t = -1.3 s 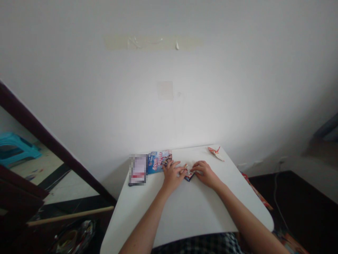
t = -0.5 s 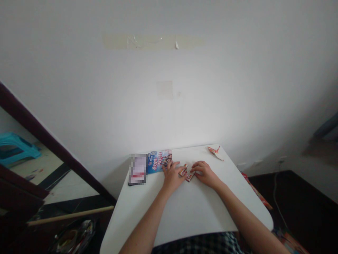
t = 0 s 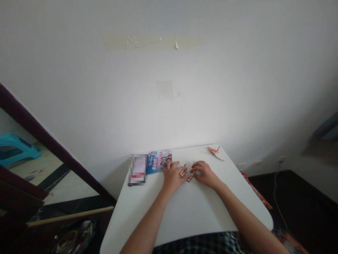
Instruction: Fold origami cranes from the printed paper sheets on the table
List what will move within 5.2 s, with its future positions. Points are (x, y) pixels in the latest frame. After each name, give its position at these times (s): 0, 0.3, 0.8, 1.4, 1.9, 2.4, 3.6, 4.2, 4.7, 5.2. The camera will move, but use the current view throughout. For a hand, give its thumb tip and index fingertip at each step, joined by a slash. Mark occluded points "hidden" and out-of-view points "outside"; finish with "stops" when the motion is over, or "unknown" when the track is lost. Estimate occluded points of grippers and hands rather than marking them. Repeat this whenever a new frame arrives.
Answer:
right hand: (194, 175)/(190, 173) (192, 176)/(190, 172) (192, 176)/(190, 169) (192, 175)/(187, 166) (192, 176)/(186, 165) (192, 176)/(189, 170) (191, 173)/(188, 167) stops

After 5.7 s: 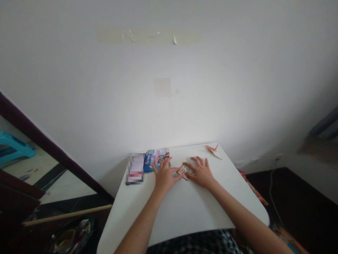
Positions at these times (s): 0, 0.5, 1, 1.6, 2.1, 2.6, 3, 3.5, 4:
left hand: (182, 175)/(180, 170) (181, 173)/(178, 175) (183, 174)/(182, 166) (183, 176)/(182, 166) (183, 179)/(184, 169) (186, 181)/(185, 171) (185, 179)/(184, 171) stops
right hand: (186, 174)/(184, 163) (186, 174)/(184, 163) (186, 173)/(184, 163) (194, 171)/(194, 171) (194, 171)/(191, 168) (197, 170)/(191, 168) (197, 170)/(191, 168) (193, 170)/(191, 168) (192, 169)/(191, 169)

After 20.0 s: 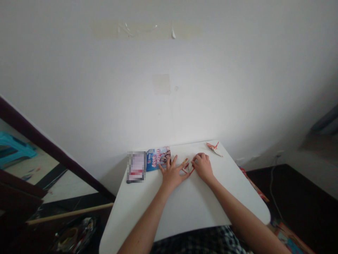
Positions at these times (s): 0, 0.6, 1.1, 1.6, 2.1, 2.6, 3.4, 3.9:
right hand: (193, 161)/(193, 161) (192, 164)/(192, 161) (192, 170)/(192, 162) (192, 170)/(192, 162) (190, 174)/(192, 162) (192, 167)/(192, 162) (190, 174)/(191, 162) (191, 171)/(191, 162)

